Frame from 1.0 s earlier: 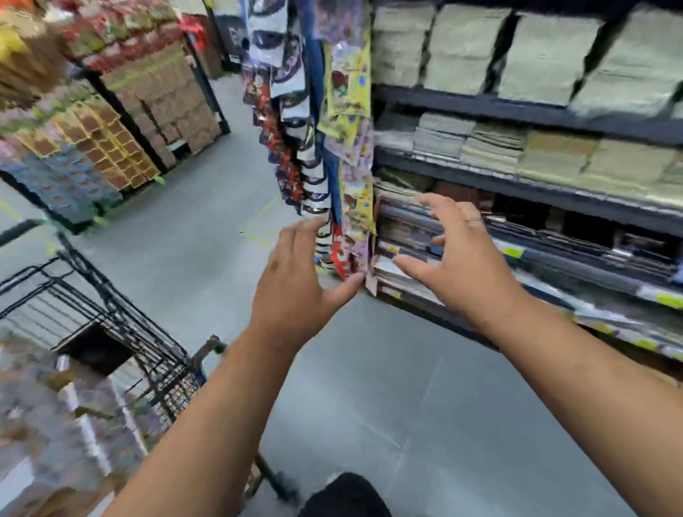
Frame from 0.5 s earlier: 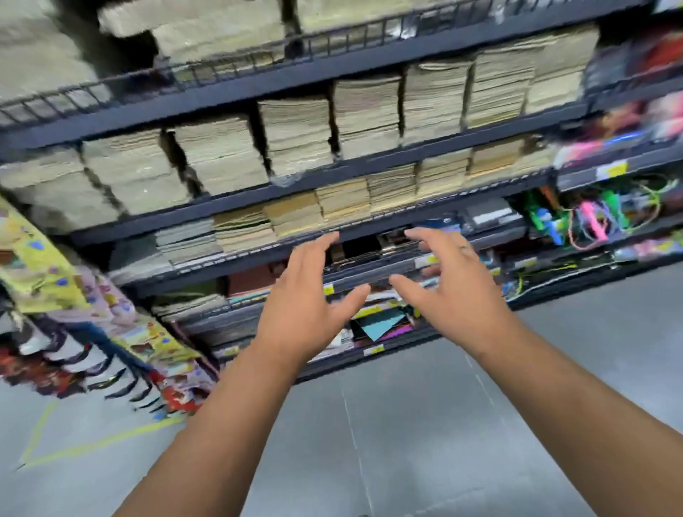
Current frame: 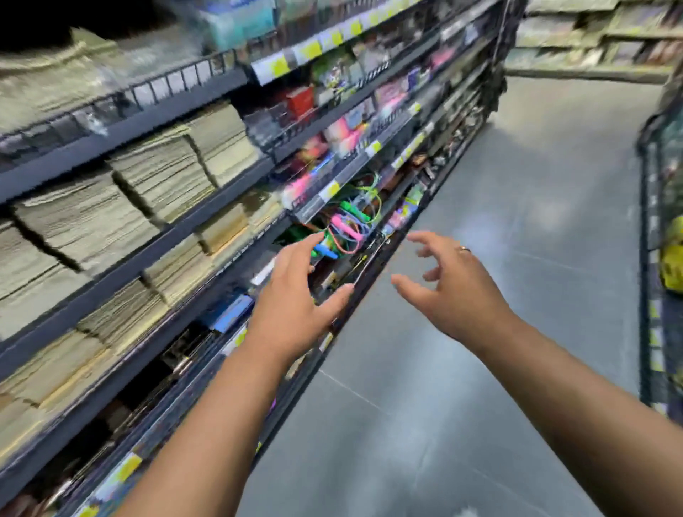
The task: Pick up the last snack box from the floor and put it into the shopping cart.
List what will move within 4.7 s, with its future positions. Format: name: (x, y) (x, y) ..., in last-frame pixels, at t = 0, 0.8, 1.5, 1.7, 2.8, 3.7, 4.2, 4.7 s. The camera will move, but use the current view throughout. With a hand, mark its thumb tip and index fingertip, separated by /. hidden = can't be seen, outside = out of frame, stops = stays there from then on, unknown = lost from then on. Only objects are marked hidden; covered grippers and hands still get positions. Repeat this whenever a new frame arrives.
left hand: (349, 287)/(324, 233) (529, 127)/(523, 92) (587, 73)/(584, 46) (584, 72)/(582, 48) (534, 115)/(529, 99) (580, 131)/(580, 118) (619, 139)/(628, 127) (585, 131)/(589, 118)
right hand: (391, 280)/(402, 238) (563, 119)/(583, 98) (609, 63)/(624, 49) (605, 63)/(618, 52) (548, 113)/(555, 104) (596, 126)/(611, 118) (638, 132)/(665, 128) (606, 123)/(626, 119)

